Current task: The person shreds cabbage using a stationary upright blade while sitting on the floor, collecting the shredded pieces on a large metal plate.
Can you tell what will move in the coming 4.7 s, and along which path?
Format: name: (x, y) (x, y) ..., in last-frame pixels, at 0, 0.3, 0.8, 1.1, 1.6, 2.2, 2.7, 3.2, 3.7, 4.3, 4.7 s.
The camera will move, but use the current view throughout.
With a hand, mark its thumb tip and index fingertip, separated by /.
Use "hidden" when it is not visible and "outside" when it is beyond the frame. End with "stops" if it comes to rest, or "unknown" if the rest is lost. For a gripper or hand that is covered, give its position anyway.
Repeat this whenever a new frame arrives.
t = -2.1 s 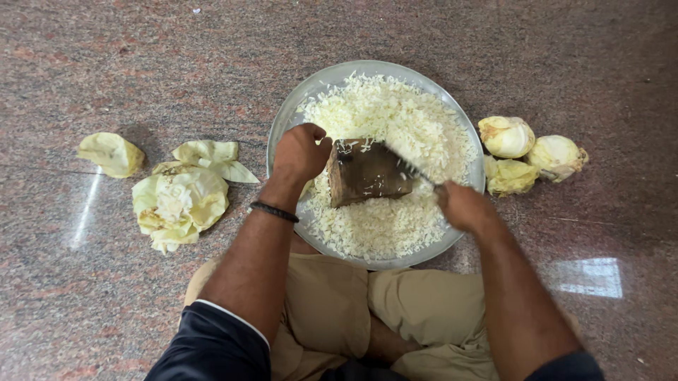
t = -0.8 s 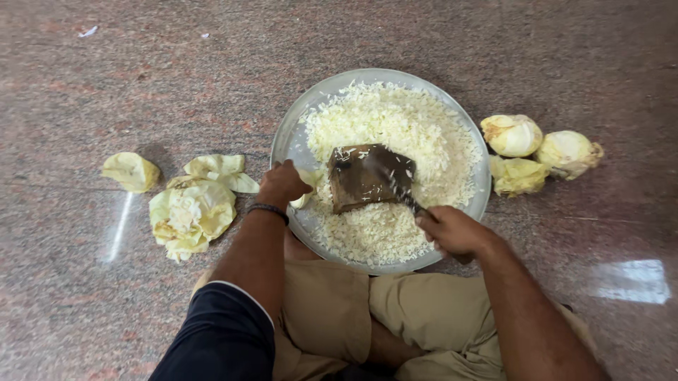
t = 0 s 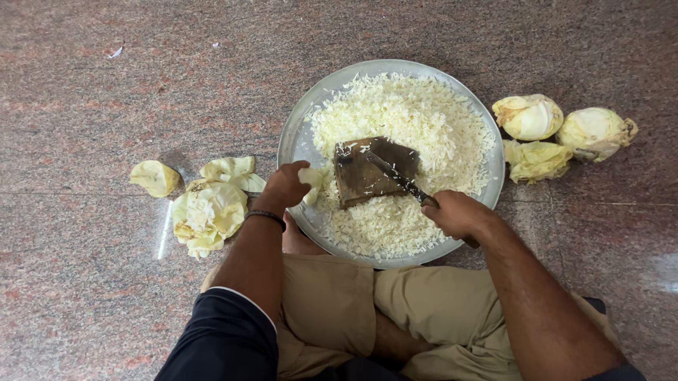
knife with wooden handle: (413, 190) (415, 184) (404, 188) (397, 199) (393, 191) (379, 197) (388, 182) (378, 193) (387, 180) (378, 182) (369, 193)
pale cabbage wedge: (310, 183) (311, 179) (352, 159) (364, 160) (360, 161) (360, 162) (358, 159) (360, 159) stops
left hand: (309, 188)/(307, 164) (306, 184)/(301, 164) (350, 168)/(344, 138) (364, 165)/(357, 139) (364, 159)/(355, 140) (363, 161)/(352, 143) (358, 158)/(352, 141) stops
right hand: (425, 208)/(438, 219) (419, 201)/(426, 215) (407, 202)/(411, 211) (397, 213)/(407, 225) (392, 209)/(396, 218) (374, 221)/(385, 219) (390, 209)/(403, 207) (370, 214)/(378, 215) (386, 206)/(402, 202) (373, 203)/(389, 200) (368, 211)/(384, 203)

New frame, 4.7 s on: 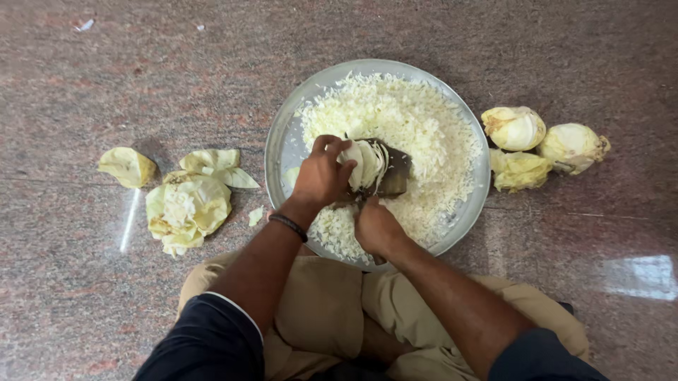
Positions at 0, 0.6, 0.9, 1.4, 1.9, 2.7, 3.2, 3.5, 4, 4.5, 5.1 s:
knife with wooden handle: (360, 197) (375, 192) (372, 190) (361, 197) (365, 195) (369, 191) (358, 194) (352, 194) (388, 165) (413, 167) (412, 169)
small pale cabbage leaf piece: (292, 176) (292, 176) (292, 176) (292, 176) (292, 176) (292, 176) (292, 176) (292, 176) (292, 176) (308, 172) (327, 151)
left hand: (351, 163)/(348, 143) (351, 161)/(339, 143) (350, 162)/(342, 145) (349, 160)/(341, 143) (346, 160)/(339, 144) (345, 161)/(337, 146) (348, 164)/(340, 146) (346, 165)/(339, 147) (343, 155)/(342, 134) (298, 180)/(294, 169) (318, 156)/(315, 141)
right hand: (359, 215)/(375, 207) (374, 214)/(390, 210) (368, 210)/(383, 205) (366, 213)/(374, 202) (362, 207)/(373, 207) (361, 210)/(374, 205) (363, 217)/(369, 204) (354, 208)/(365, 198) (384, 188)/(389, 193) (409, 188)/(412, 192) (409, 186)/(416, 193)

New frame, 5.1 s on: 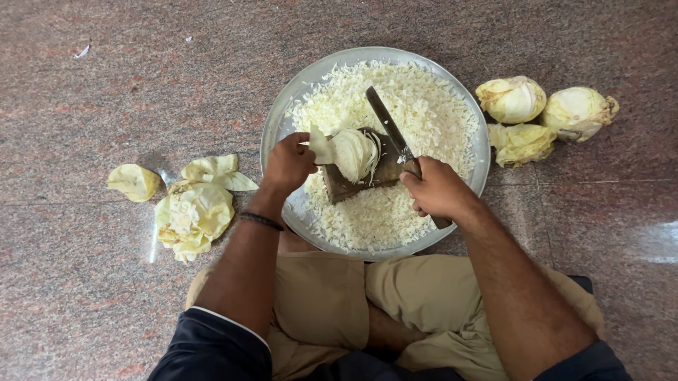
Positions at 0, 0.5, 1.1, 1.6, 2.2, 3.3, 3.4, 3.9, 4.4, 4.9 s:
knife with wooden handle: (406, 157) (405, 155) (406, 155) (403, 155) (403, 155) (416, 140) (415, 140) (397, 169) (393, 178) (387, 172)
pale cabbage wedge: (355, 155) (355, 155) (355, 155) (354, 156) (354, 153) (349, 169) (347, 165) (352, 154) (362, 151) (369, 151)
small pale cabbage leaf piece: (320, 147) (352, 145) (347, 149) (349, 149) (351, 143) hidden hidden hidden hidden hidden
left hand: (311, 153)/(309, 139) (341, 144)/(339, 148) (324, 157)/(324, 152) (344, 171)/(342, 152) (342, 143)/(328, 129) (323, 162)/(375, 152) (322, 167)/(366, 145) (352, 179)/(341, 136) (358, 167)/(360, 134) (367, 161)/(364, 135)
right hand: (403, 175)/(413, 180) (401, 175)/(411, 180) (403, 174)/(412, 179) (402, 174)/(413, 180) (401, 174)/(412, 179) (409, 160)/(417, 167) (408, 161)/(416, 169) (396, 186)/(404, 193) (395, 201)/(409, 191) (391, 202)/(404, 186)

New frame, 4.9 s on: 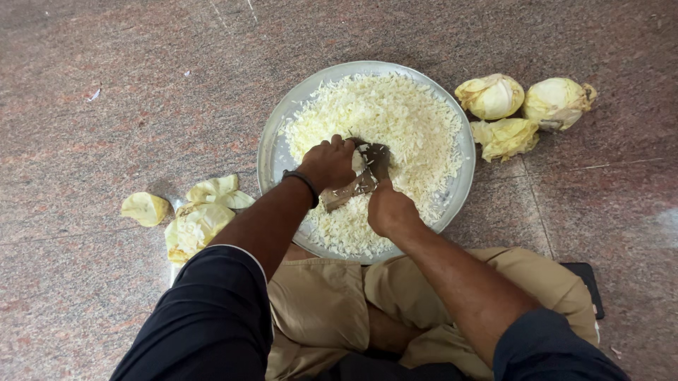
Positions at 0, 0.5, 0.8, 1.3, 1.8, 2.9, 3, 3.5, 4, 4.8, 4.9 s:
left hand: (353, 171)/(348, 147) (357, 173)/(348, 146) (354, 170)/(347, 143) (348, 170)/(345, 145) (347, 172)/(339, 150) (336, 169)/(334, 149) stops
right hand: (379, 208)/(392, 192) (378, 208)/(390, 191) (379, 212)/(388, 184) (372, 212)/(385, 188) (372, 221)/(381, 218) (375, 211)/(386, 177) (382, 210)/(394, 177) (380, 209)/(393, 187) (378, 214)/(390, 203) (370, 218)/(377, 217) (373, 205)/(383, 194)

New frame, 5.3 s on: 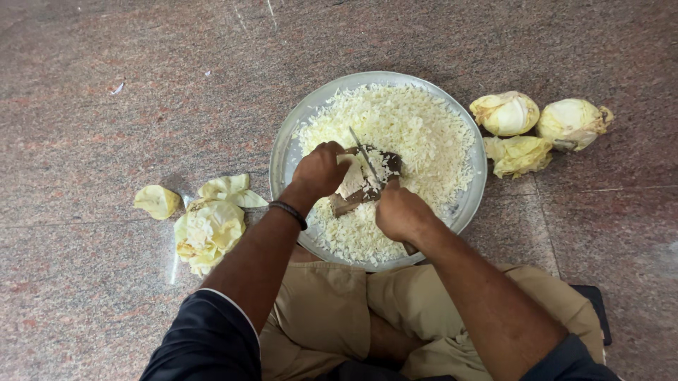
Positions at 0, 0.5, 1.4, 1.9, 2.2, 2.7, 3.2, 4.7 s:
knife with wooden handle: (379, 184) (371, 190) (368, 194) (371, 194) (367, 193) (372, 181) (368, 192) (365, 196)
left hand: (348, 162)/(340, 150) (350, 170)/(341, 157) (352, 167)/(340, 156) (351, 171)/(340, 158) (351, 171)/(340, 156) (351, 190)/(340, 154) (344, 179)/(337, 160) (347, 176)/(335, 158)
right hand: (384, 202)/(400, 188) (378, 219)/(390, 197) (379, 218)/(388, 203) (384, 220)/(395, 196) (373, 218)/(382, 202) (382, 204)/(395, 188) (380, 221)/(388, 208) (372, 220)/(381, 212)

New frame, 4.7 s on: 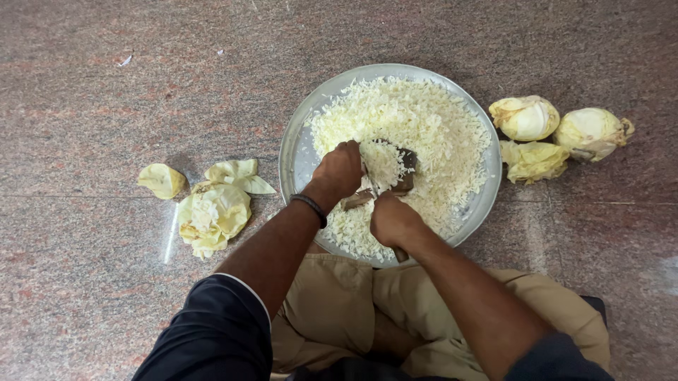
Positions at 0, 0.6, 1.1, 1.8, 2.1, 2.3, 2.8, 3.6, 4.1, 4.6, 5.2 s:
knife with wooden handle: (376, 194) (373, 197) (392, 180) (384, 189) (383, 190) (382, 191) (377, 193) (396, 174) (387, 185) (385, 190) (389, 190)
left hand: (360, 172)/(349, 152) (360, 173)/(348, 154) (364, 183)/(364, 153) (355, 175)/(355, 162) (353, 173)/(353, 159) (357, 173)/(352, 157) (361, 174)/(350, 156) (363, 186)/(355, 155) (358, 180)/(349, 153) (368, 175)/(359, 163) (369, 175)/(358, 161)
right hand: (381, 218)/(391, 211) (377, 224)/(387, 211) (388, 201)/(398, 202) (393, 218)/(404, 199) (394, 217)/(404, 202) (392, 221)/(404, 203) (387, 220)/(397, 205) (396, 196)/(411, 189) (393, 209)/(405, 196) (396, 209)/(407, 197) (403, 222)/(411, 211)

